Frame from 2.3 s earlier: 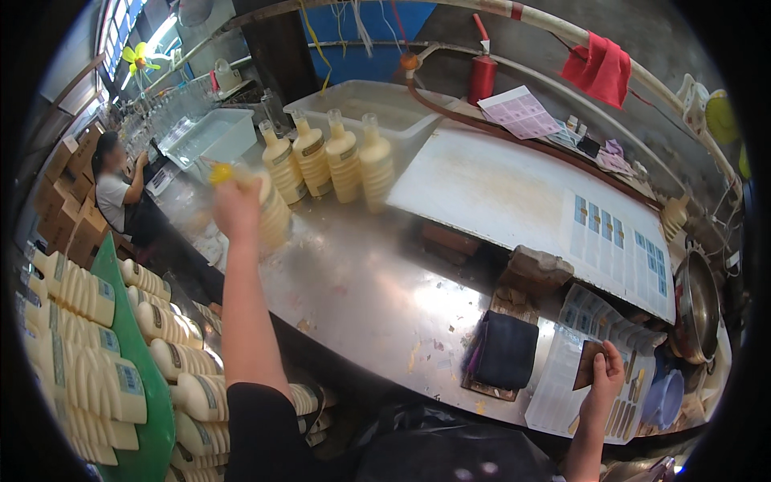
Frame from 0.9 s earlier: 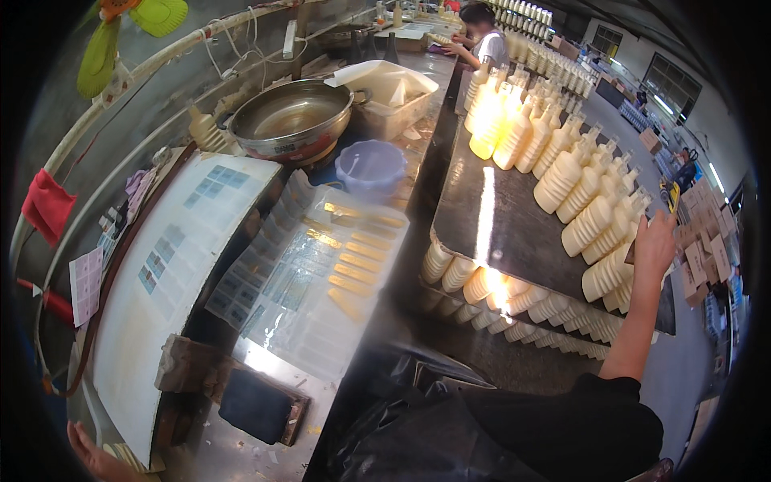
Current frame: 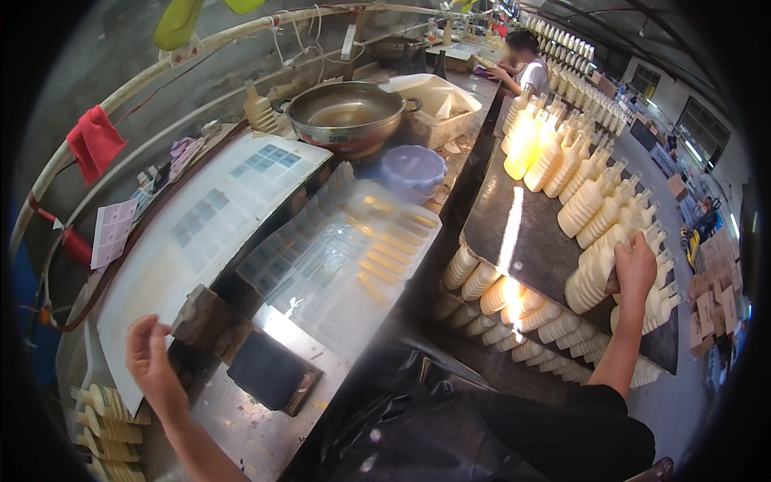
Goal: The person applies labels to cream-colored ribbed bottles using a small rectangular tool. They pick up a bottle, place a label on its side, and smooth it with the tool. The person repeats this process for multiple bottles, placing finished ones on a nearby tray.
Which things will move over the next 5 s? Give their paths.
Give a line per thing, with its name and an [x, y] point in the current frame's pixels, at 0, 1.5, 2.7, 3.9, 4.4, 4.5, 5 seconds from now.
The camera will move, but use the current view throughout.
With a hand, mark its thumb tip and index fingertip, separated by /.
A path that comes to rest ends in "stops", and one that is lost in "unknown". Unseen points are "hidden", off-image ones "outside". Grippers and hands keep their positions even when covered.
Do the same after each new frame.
cream ribbed bottle: [593, 277] [236, 351] stops
left hand: [158, 328]/[158, 319] [308, 461]/[306, 457] [349, 467]/[340, 468] [333, 473]/[324, 466] [326, 469]/[321, 464] [326, 469]/[322, 464] [338, 474]/[335, 471]
right hand: [621, 247]/[630, 246] [416, 350]/[419, 333] [434, 323]/[429, 318] [423, 349]/[418, 345] [428, 348]/[426, 346] [436, 351]/[433, 348] [443, 349]/[438, 346]

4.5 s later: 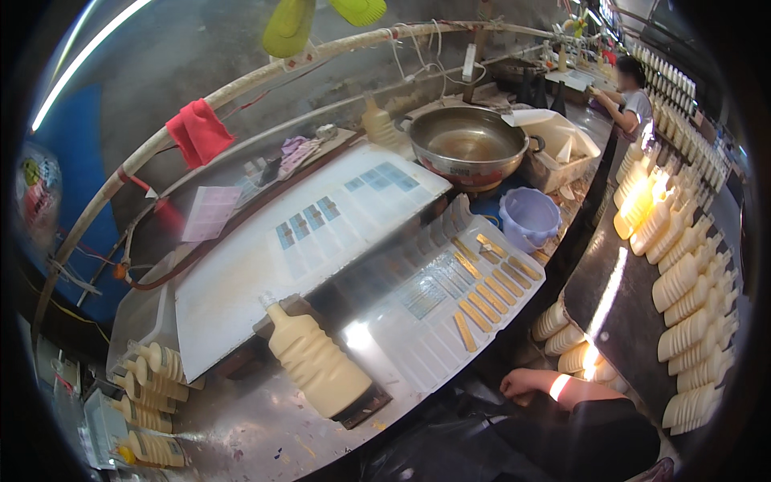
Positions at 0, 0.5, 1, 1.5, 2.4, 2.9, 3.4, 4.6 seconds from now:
brown rectangular scraper: hidden hidden hidden [451, 374] [399, 402] [396, 404] [397, 414] [453, 378]
left hand: [353, 475]/[351, 469] outside/[360, 479] outside [309, 456]/[306, 452] [331, 397]/[295, 377] [327, 396]/[294, 378] [327, 385]/[281, 361] [322, 398]/[279, 383]
right hand: [502, 398]/[500, 393] [509, 396]/[506, 392] [508, 385]/[510, 381] [404, 360]/[402, 359] [357, 383]/[352, 352] [354, 383]/[353, 353] [353, 391]/[346, 353] [419, 363]/[413, 355]

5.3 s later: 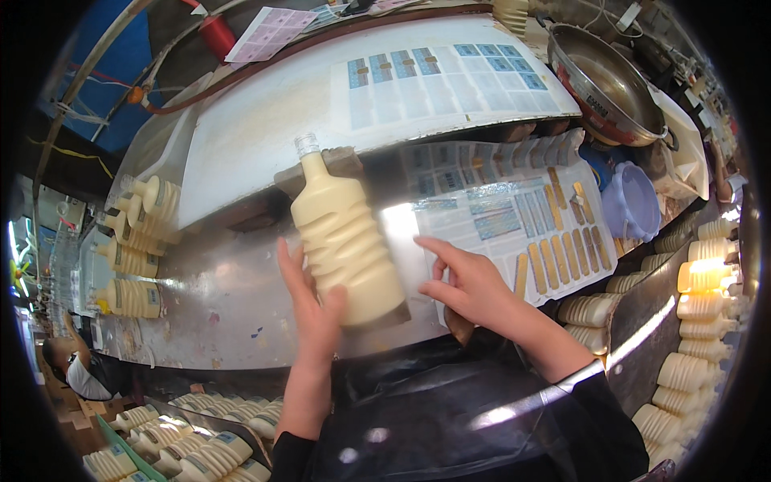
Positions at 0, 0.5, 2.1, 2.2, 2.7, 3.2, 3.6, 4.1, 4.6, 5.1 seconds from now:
brown rectangular scraper: [459, 325] [423, 348] hidden hidden [501, 347] [436, 327] [399, 258] [389, 258] stops
gold strip label: [520, 275] [520, 275] [525, 293] [523, 293] [457, 276] [365, 251] [333, 210] stops
left hand: [342, 285]/[287, 237] [356, 267]/[298, 210] [348, 271]/[302, 226] [351, 272]/[300, 227] [418, 297]/[400, 282] [348, 263]/[338, 260] [308, 220]/[305, 227] [312, 223]/[307, 224] [315, 222]/[308, 228] [306, 221]/[296, 212]
right hand: [426, 289]/[421, 243] [382, 312]/[394, 248] [521, 319]/[522, 314] [520, 318]/[522, 316] [474, 295]/[457, 287] [388, 273]/[377, 244] [359, 201]/[365, 204] stops

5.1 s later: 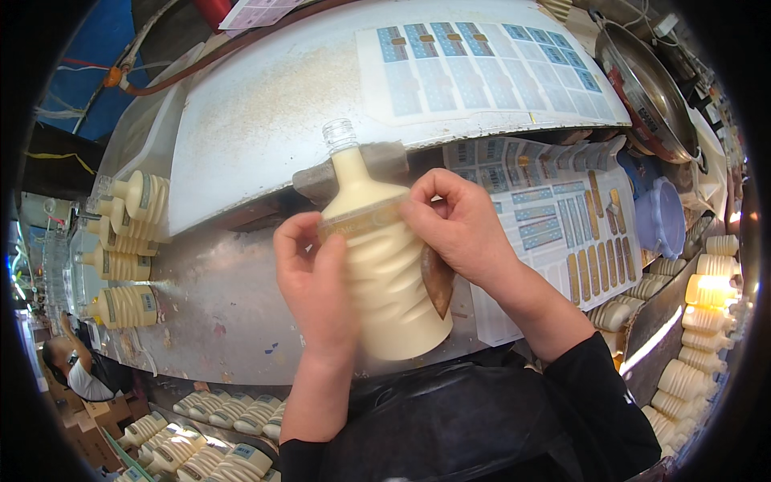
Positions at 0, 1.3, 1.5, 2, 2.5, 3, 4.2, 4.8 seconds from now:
brown rectangular scraper: [437, 282] [452, 275] [444, 277] [444, 275] [446, 273] stops
gold strip label: [365, 219] [376, 213] [371, 218] [376, 218] [378, 217] [384, 215] [379, 217] [378, 216]
left hand: [334, 235]/[318, 220] [339, 211]/[338, 193] [335, 205]/[338, 193] [358, 207]/[345, 195] [359, 208]/[345, 195] [366, 207]/[348, 195] [354, 207]/[344, 190] [346, 207]/[348, 189]
right hand: [402, 204]/[411, 210] [403, 199]/[393, 187] [394, 201]/[389, 188] [390, 208]/[390, 191] [392, 206]/[391, 188] [395, 202]/[393, 185] [397, 196]/[383, 186] [395, 196]/[383, 186]

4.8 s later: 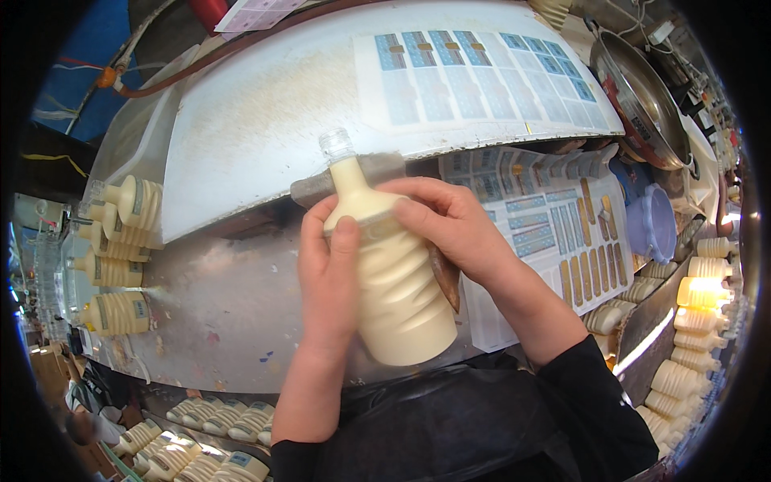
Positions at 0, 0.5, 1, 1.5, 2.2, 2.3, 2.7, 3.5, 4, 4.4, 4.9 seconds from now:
brown rectangular scraper: [446, 280] [439, 279] [376, 191] [412, 181] [432, 288] [435, 287] [432, 286] [426, 296] [428, 292] stops
gold strip label: [375, 227] [371, 227] [360, 232] [379, 227] [364, 226] [364, 224] [366, 228] [383, 225] [380, 228] [372, 231] [371, 230]
left hand: [343, 217]/[344, 199] [335, 216]/[346, 198] [320, 217]/[344, 197] [348, 216]/[343, 199] [292, 231]/[334, 203] [315, 224]/[338, 202] [322, 222]/[345, 202] [336, 223]/[356, 202] [341, 215]/[356, 206] [334, 221]/[352, 206] [330, 229]/[340, 210]
right hand: [393, 207]/[380, 195] [391, 208]/[381, 197] [388, 186]/[398, 138] [424, 177]/[428, 137] [389, 221]/[396, 189] [384, 222]/[394, 188] [386, 225]/[396, 190] [368, 235]/[396, 187] [381, 217]/[397, 196] stops

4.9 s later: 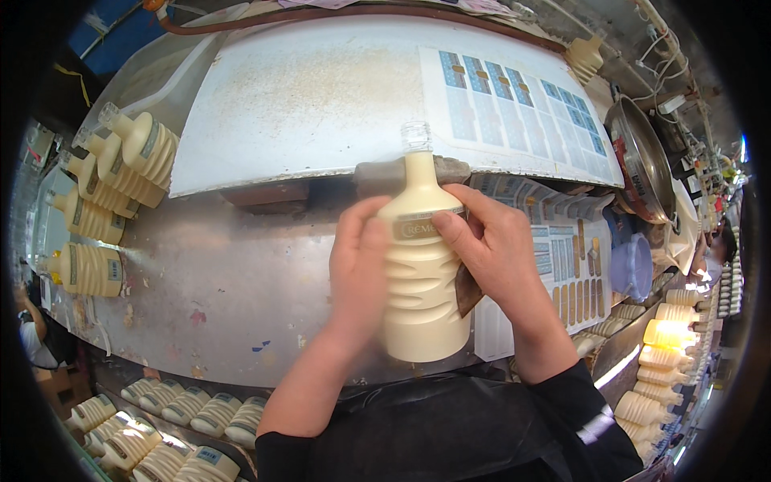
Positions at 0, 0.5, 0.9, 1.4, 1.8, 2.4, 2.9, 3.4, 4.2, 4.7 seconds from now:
cream ribbed bottle: [424, 270] [422, 270] [423, 270] [422, 268] [423, 236] [418, 268] [419, 276] [418, 273] [414, 267] [422, 280]
brown rectangular scraper: [467, 290] [467, 291] [466, 291] [486, 202] [465, 203] [434, 207] [438, 172] [440, 175] [467, 177] [437, 179]
gold strip label: [419, 227] [420, 227] [419, 226] [425, 222] [424, 219] [396, 226] [396, 224] [396, 222] [405, 222] [404, 226]
left hand: [379, 218]/[385, 203] [391, 218]/[389, 205] [387, 218]/[384, 200] [380, 225]/[376, 203] [339, 226]/[369, 208] [371, 227]/[373, 200] [395, 210]/[385, 197] [380, 208]/[379, 197] [370, 222]/[390, 212] [366, 222]/[405, 216]
right hand: [440, 216]/[445, 200] [439, 216]/[446, 199] [442, 213]/[447, 200] [482, 222]/[482, 200] [387, 301]/[380, 268] [437, 217]/[448, 185] [450, 179]/[465, 149] [459, 175]/[471, 144] [477, 173]/[488, 148] [442, 179]/[454, 140]

